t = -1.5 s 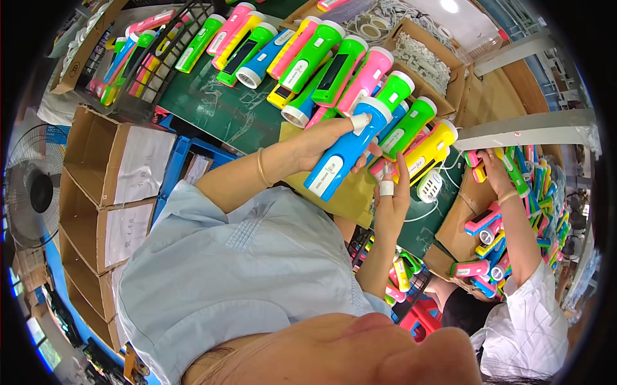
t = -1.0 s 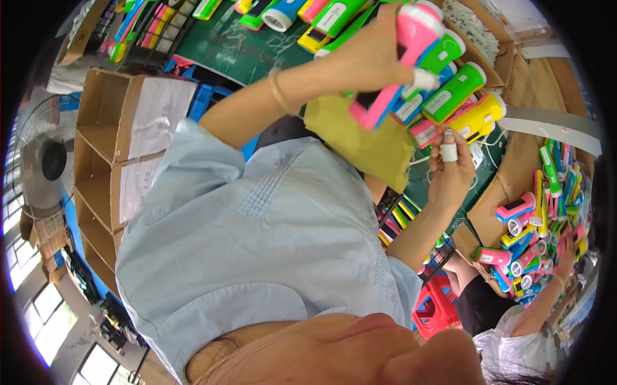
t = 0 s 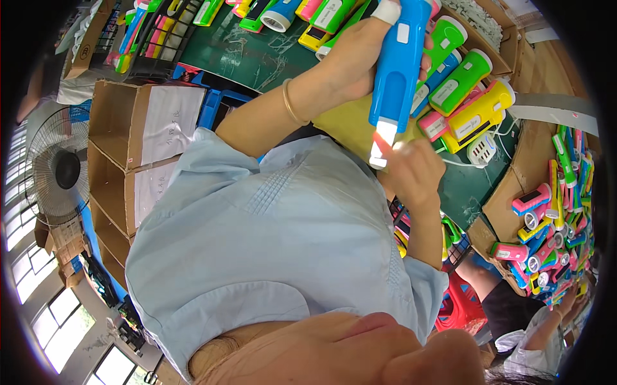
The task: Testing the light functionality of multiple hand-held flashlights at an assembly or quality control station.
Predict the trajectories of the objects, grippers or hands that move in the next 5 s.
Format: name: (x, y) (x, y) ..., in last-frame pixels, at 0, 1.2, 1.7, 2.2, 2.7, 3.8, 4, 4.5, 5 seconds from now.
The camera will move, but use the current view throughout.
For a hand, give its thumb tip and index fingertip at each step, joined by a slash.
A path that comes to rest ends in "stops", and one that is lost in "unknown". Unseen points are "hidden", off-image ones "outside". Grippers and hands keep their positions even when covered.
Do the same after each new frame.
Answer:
blue and pink flashlight: (399, 65) (402, 97) (400, 94) (406, 96) (386, 144) (415, 102) (413, 99) (406, 74) (420, 75)
white charging cable: (453, 163) (429, 123) (420, 104) (418, 107) hidden (466, 170) (462, 162) (423, 94) (470, 167)
left hand: (391, 6)/(418, 31) (412, 116)/(405, 64) (409, 117)/(401, 62) (415, 116)/(405, 63) (414, 164)/(425, 144) (423, 52)/(434, 52) (412, 31)/(435, 65) outside/(424, 23) outside/(442, 27)
right hand: (385, 157)/(378, 142) (430, 129)/(422, 135) (420, 109)/(421, 120) (420, 109)/(423, 120) (452, 95)/(429, 92) (398, 133)/(400, 109) (406, 118)/(403, 100) (420, 94)/(388, 91) (427, 99)/(428, 88)

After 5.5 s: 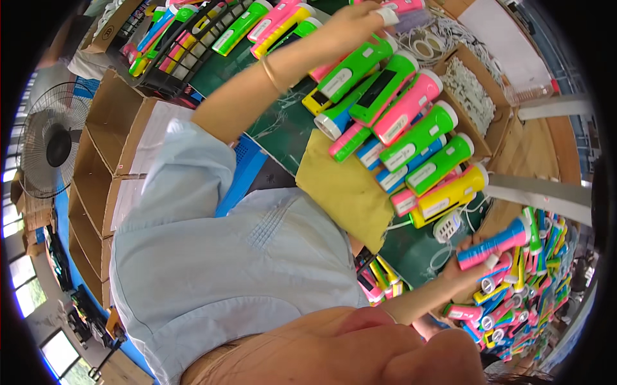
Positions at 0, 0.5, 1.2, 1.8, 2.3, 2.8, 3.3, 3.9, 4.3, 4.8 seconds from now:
blue and pink flashlight: (495, 244) (511, 227) (508, 222) (503, 214) (503, 214) (503, 214) (503, 214) (503, 214) (503, 214) hidden
green and yellow flashlight: hidden outside (383, 274) (359, 224) (381, 181) (414, 88) (400, 153) (399, 181) (374, 206) (379, 182)
white charging cable: (440, 258) (472, 270) (458, 266) (435, 259) (413, 216) (434, 197) (390, 239) (423, 245) (419, 255) (403, 214)
left hand: (383, 15)/(385, 13) outside (356, 256)/(391, 264) (375, 242)/(391, 228) (404, 159)/(412, 174) (436, 93)/(420, 53) (428, 126)/(436, 134) (375, 217)/(419, 182) (356, 219)/(392, 186) (379, 205)/(401, 146)
right hand: (498, 252)/(486, 234) (505, 247)/(513, 251) (443, 233)/(433, 213) (421, 199)/(423, 189) (412, 218)/(420, 203) (435, 200)/(439, 194) (386, 215)/(390, 203) (351, 207)/(387, 185) (378, 218)/(383, 208) (402, 215)/(396, 219)

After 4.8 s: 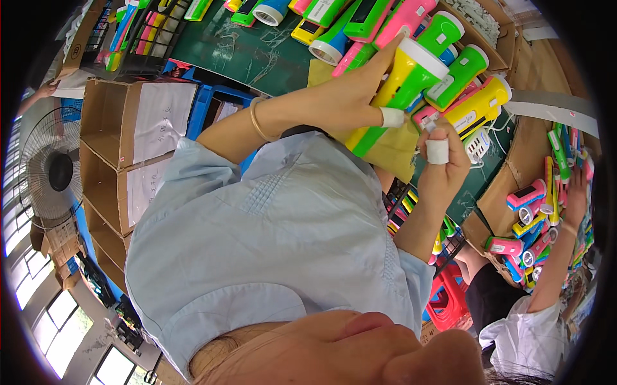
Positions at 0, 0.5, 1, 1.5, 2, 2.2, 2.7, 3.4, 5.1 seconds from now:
green and yellow flashlight: (395, 96) (401, 90) (406, 73) (414, 92) (504, 132) (539, 180) (538, 126) stops
blue and pink flashlight: hidden hidden hidden hidden hidden hidden hidden (433, 99) (379, 133)
white charging cable: (431, 128) (421, 102) (453, 135) (455, 156) (429, 147) (499, 174) (486, 183) (430, 154) (424, 149)
left hand: (401, 121)/(409, 54) (401, 116)/(400, 64) (423, 84)/(414, 35) (423, 27)/(433, 52) outside outside outside (361, 48)/(407, 53) (411, 133)/(405, 124)
right hand: (429, 128)/(423, 135) (421, 109)/(427, 119) (456, 138)/(458, 121) (408, 102)/(401, 90) (511, 149)/(496, 133) (538, 178)/(534, 172) (516, 164)/(517, 149) (522, 144)/(517, 117) (408, 71)/(397, 76)

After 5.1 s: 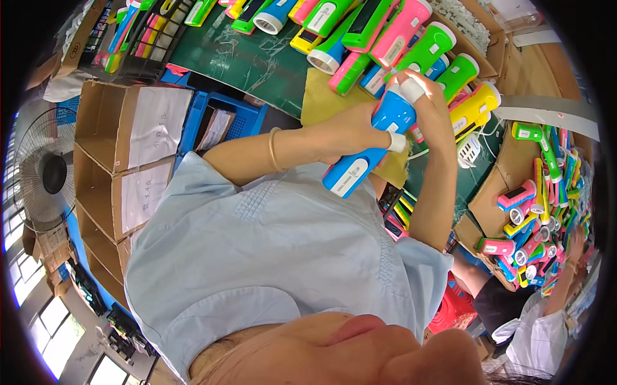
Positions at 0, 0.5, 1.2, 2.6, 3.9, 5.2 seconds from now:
blue and pink flashlight: (374, 140) (372, 149) (358, 149) (376, 123) (398, 62) (380, 151)
white charging cable: (417, 155) hidden hidden (439, 177) (368, 150) (440, 170)
left hand: (405, 140)/(399, 131) (401, 159)/(394, 144) (383, 162)/(385, 137) (397, 94)/(401, 109) (401, 16)/(414, 28) (376, 165)/(400, 135)
right hand: (403, 80)/(391, 85) (399, 101)/(384, 100) (396, 110)/(385, 106) (392, 144)/(389, 135) (393, 142)/(387, 133) (380, 131)/(395, 107)

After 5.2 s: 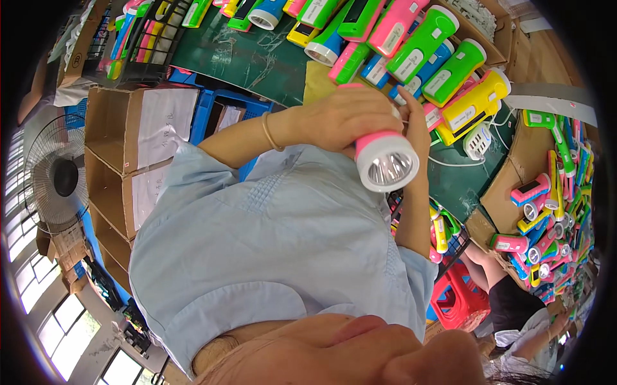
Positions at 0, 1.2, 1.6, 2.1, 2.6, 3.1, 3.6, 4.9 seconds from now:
blue and pink flashlight: (378, 144) (391, 82) (376, 54) (407, 73) (543, 149) (543, 137) stops
green and yellow flashlight: hidden hidden hidden hidden hidden hidden outside (389, 88)
white charging cable: (448, 163) (407, 93) (424, 146) (462, 163) (494, 174) (495, 125) (429, 146) (448, 134)
left hand: (379, 159)/(401, 127) (400, 107)/(387, 52) (397, 56)/(395, 25) (396, 33)/(412, 30) outside outside outside (405, 66)/(416, 74)
right hand: (384, 123)/(399, 97) (408, 96)/(416, 103) (476, 130)/(490, 106) (398, 105)/(424, 97) (533, 155)/(544, 165) (498, 130)/(509, 118) (508, 107)/(497, 72) (447, 136)/(450, 119)

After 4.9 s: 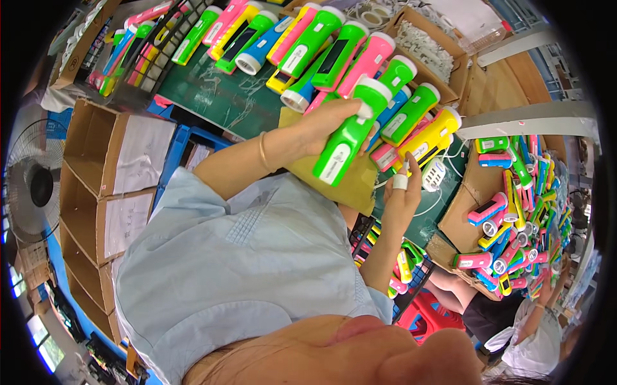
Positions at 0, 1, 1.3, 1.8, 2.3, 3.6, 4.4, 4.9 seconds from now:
green and yellow flashlight: (352, 132) (358, 119) (360, 114) (357, 188) (360, 158) (353, 124) (352, 132) (369, 129)
white charging cable: (404, 169) (374, 181) (401, 183) (407, 191) (419, 204) (408, 167) (399, 177) (405, 187)
left hand: (367, 113)/(375, 119) (378, 82)/(388, 89) (367, 82)/(383, 96) (358, 195)/(382, 173) (351, 180)/(371, 133) (378, 128)/(366, 89) (350, 76)/(368, 98) (380, 162)/(380, 111)
right hand: (402, 171)/(405, 156) (363, 161)/(365, 149) (338, 187)/(339, 176) (343, 161)/(356, 143) (374, 173)/(374, 171) (410, 175)/(411, 152) (341, 144)/(345, 129) (348, 161)/(364, 142)

